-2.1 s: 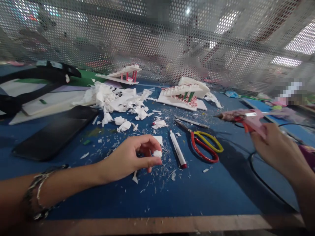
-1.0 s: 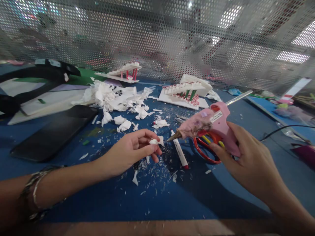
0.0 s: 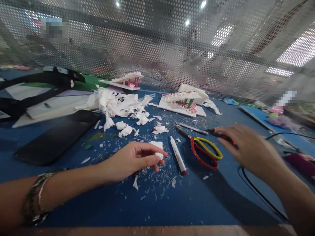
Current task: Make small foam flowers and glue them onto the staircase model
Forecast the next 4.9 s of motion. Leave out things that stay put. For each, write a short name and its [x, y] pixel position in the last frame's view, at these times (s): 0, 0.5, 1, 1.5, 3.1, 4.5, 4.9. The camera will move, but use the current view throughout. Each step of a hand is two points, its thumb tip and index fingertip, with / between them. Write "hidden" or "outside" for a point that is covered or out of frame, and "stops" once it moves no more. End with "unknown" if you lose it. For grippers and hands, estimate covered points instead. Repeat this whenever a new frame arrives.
pink hot glue gun: [227, 136] [241, 139] stops
white marker with pink end: [178, 155] [183, 161] [191, 158] [191, 157] [195, 158] [214, 168] [207, 164]
small white foam flower: [159, 156] [110, 135] [70, 118] [16, 122] [32, 132] hidden hidden
left hand: [160, 159]/[167, 158] [133, 164]/[117, 169] [90, 127]/[68, 126] [40, 134]/[46, 123] [50, 139]/[44, 129] [158, 153]/[153, 165] [152, 141]/[146, 152]
right hand: [218, 139]/[215, 136] [190, 150]/[181, 154] [195, 150]/[188, 154] [192, 152]/[188, 156] [195, 151]/[188, 154] [198, 148]/[194, 153] [191, 152]/[186, 152]

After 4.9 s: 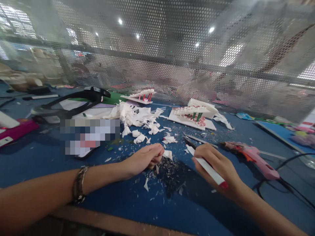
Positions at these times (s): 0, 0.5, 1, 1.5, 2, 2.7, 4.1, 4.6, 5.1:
white marker with pink end: [207, 167] [206, 164] [208, 163] [198, 164] [197, 165] [194, 167] stops
left hand: [163, 148]/[157, 157] [164, 148]/[167, 145] [165, 143]/[165, 145] [168, 146]/[166, 147] [167, 147]/[166, 149] [168, 143]/[163, 151] [167, 146]/[164, 150] [168, 148]/[163, 153] [168, 151]/[161, 153]
right hand: [198, 161]/[192, 161] [197, 162]/[189, 160] [203, 163]/[189, 155] [198, 169]/[187, 163] [196, 169]/[183, 162] [194, 174]/[181, 163] [195, 169]/[180, 159] [197, 169]/[181, 159] [196, 171]/[183, 161]

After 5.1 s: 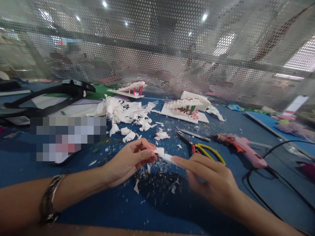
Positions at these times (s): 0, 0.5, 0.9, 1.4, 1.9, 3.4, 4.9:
white marker with pink end: [183, 165] [186, 163] [182, 162] [183, 160] [182, 161] [193, 156] [199, 184]
small white foam flower: [155, 152] [154, 151] [153, 150] [154, 150] [152, 150] [155, 151] [158, 157]
left hand: [157, 150]/[150, 153] [156, 147]/[148, 154] [156, 146]/[149, 153] [156, 146]/[150, 154] [155, 144]/[149, 152] [158, 150]/[156, 150] [161, 156]/[156, 160]
right hand: [188, 169]/[173, 160] [189, 168]/[174, 158] [187, 167]/[173, 157] [187, 168]/[171, 157] [186, 170]/[170, 159] [191, 160]/[184, 153] [180, 180]/[177, 177]

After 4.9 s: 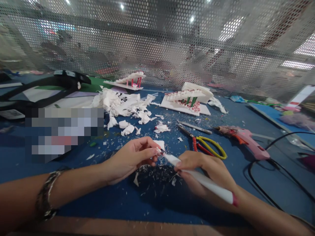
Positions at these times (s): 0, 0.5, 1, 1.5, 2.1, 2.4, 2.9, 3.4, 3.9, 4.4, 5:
white marker with pink end: [201, 178] [197, 182] [195, 176] [197, 179] [198, 178] [196, 185] [196, 180] [203, 177] [206, 180] [202, 180] [195, 177]
small white foam flower: [158, 151] [159, 152] [159, 151] [159, 152] [158, 152] [159, 151] [158, 149] [140, 135] [125, 122] [158, 150] [158, 151]
left hand: [161, 150]/[156, 153] [161, 149]/[155, 153] [162, 149]/[156, 153] [161, 149]/[154, 152] [160, 149]/[154, 152] [160, 150]/[153, 152] [162, 150]/[154, 152] [95, 108]/[96, 111] [123, 121]/[122, 121] [160, 149]/[162, 147] [160, 152]/[158, 151]
right hand: [180, 174]/[178, 171] [180, 173]/[175, 170] [180, 172]/[172, 170] [181, 173]/[173, 170] [181, 174]/[173, 173] [181, 171]/[175, 172] [183, 169]/[177, 172] [187, 166]/[183, 166] [190, 166]/[184, 167] [186, 170]/[180, 168] [180, 173]/[175, 170]

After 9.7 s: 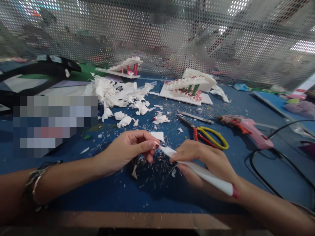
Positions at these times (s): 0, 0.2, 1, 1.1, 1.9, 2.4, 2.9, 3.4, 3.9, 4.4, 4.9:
white marker with pink end: [198, 170] [199, 171] [201, 172] [197, 173] [201, 177] [199, 174] [201, 173] [199, 169] [202, 172] [206, 175] [202, 177]
left hand: [159, 145]/[156, 148] [158, 145]/[156, 148] [159, 144]/[155, 148] [159, 143]/[155, 147] [157, 143]/[157, 141] [157, 146]/[155, 146] [158, 147]/[155, 146] [157, 148]/[154, 146] [157, 150]/[154, 148] [157, 148]/[156, 147] [157, 150]/[157, 149]
right hand: [179, 167]/[174, 163] [180, 167]/[175, 164] [180, 166]/[174, 165] [180, 166]/[174, 166] [181, 170]/[175, 171] [180, 168]/[175, 169] [181, 167]/[177, 167] [181, 163]/[176, 163] [183, 165]/[177, 167] [183, 165]/[178, 167] [184, 167]/[177, 170]

